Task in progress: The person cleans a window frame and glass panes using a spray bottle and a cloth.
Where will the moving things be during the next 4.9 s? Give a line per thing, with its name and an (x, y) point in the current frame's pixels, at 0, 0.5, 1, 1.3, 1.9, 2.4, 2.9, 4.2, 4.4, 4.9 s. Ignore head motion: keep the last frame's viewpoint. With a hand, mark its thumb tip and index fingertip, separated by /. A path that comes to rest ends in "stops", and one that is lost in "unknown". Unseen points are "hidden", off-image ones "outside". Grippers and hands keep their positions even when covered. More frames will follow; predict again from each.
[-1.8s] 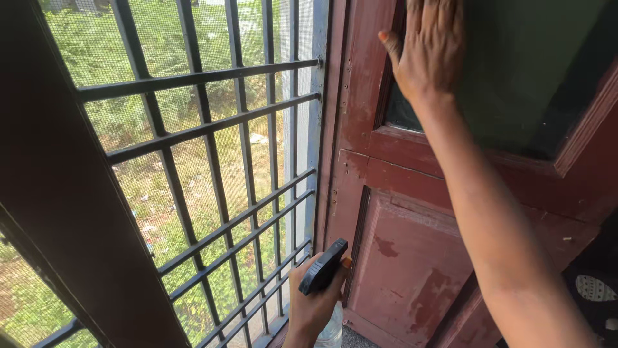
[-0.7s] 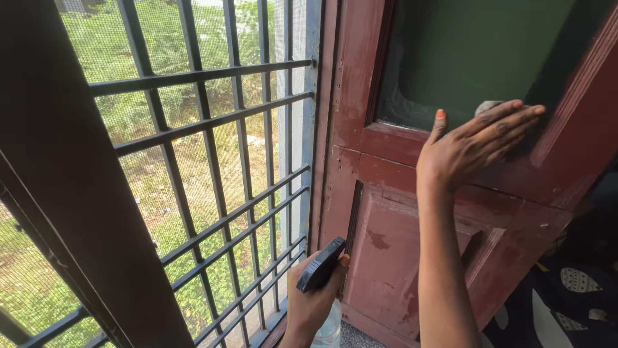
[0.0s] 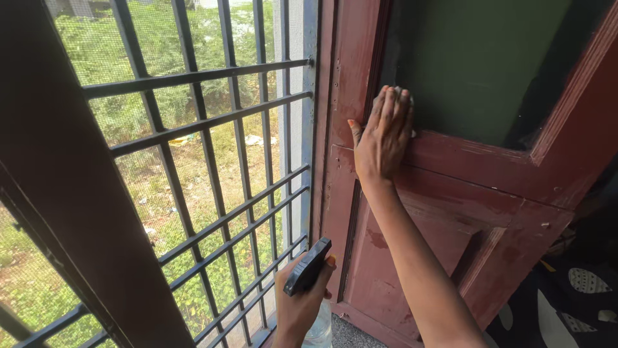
clear spray bottle with black trigger head: (313, 298) (313, 301) (310, 304) (297, 311) (268, 337) outside outside hidden hidden hidden
small crumpled grey cloth: (405, 104) (404, 106) (485, 115) (520, 119) (454, 133) (332, 186) (178, 242) (5, 314) outside outside
left hand: (333, 260)/(332, 264) (333, 262)/(331, 265) (329, 265)/(330, 262) (317, 267)/(318, 268) (284, 286)/(282, 287) (215, 338)/outside outside unknown
right hand: (348, 116)/(391, 86) (368, 136)/(387, 104) (450, 134)/(479, 103) (484, 137)/(521, 107) (451, 142)/(452, 127) (336, 176)/(329, 166) (182, 253)/(175, 229) (31, 335)/(4, 282) (14, 346)/outside outside

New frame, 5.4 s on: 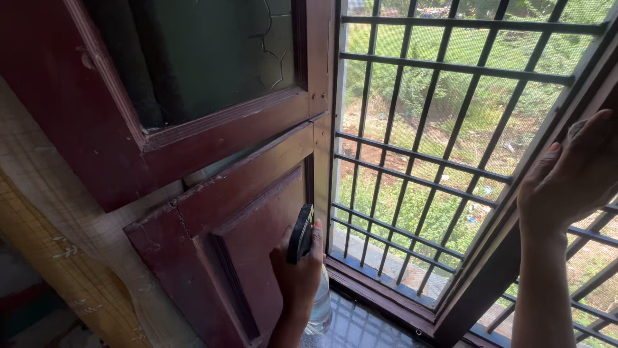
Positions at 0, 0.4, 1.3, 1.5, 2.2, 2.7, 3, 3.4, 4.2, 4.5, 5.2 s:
clear spray bottle with black trigger head: (309, 269) (335, 259) (379, 121) (379, 115) (376, 129) (370, 163) (365, 187) (365, 207) (358, 252) (348, 265) (343, 279)
small crumpled grey cloth: (579, 131) (588, 139) (577, 135) (583, 137) (588, 137) (590, 141) (593, 143) (592, 143) (594, 140) (580, 139) (527, 157)
left hand: (318, 223)/(317, 241) (345, 216)/(338, 236) (416, 68)/(385, 92) (419, 62)/(381, 85) (412, 78)/(381, 97) (398, 118)/(373, 141) (390, 145)/(368, 167) (387, 169)/(368, 190) (372, 217)/(361, 235) (360, 232)/(350, 248) (353, 250)/(346, 263)
right hand: (568, 151)/(604, 121) (570, 158)/(613, 126) (564, 154)/(603, 120) (567, 156)/(608, 124) (569, 153)/(613, 120) (573, 156)/outside (574, 157)/outside (572, 157)/outside (576, 164)/outside (565, 161)/(604, 132) (524, 175)/(533, 147)

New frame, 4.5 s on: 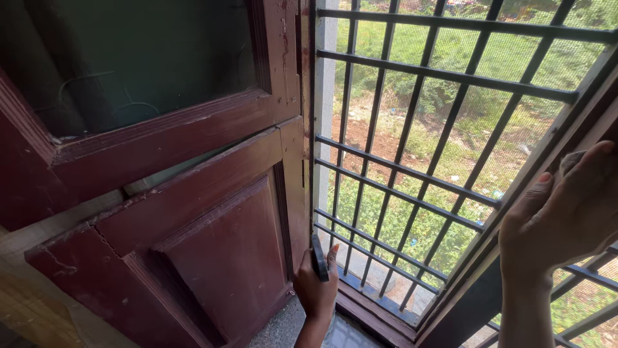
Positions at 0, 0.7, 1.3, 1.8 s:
clear spray bottle with black trigger head: (321, 280) (318, 293) (319, 297) (321, 303)
small crumpled grey cloth: (574, 164) (513, 179) (356, 206) (351, 214)
left hand: (336, 246)/(326, 262) (331, 263)/(323, 274) (333, 263)/(324, 279) (336, 271)/(327, 292)
right hand: (556, 187)/(601, 159) (509, 199)/(520, 169) (356, 215)/(353, 196) (349, 225)/(347, 206)

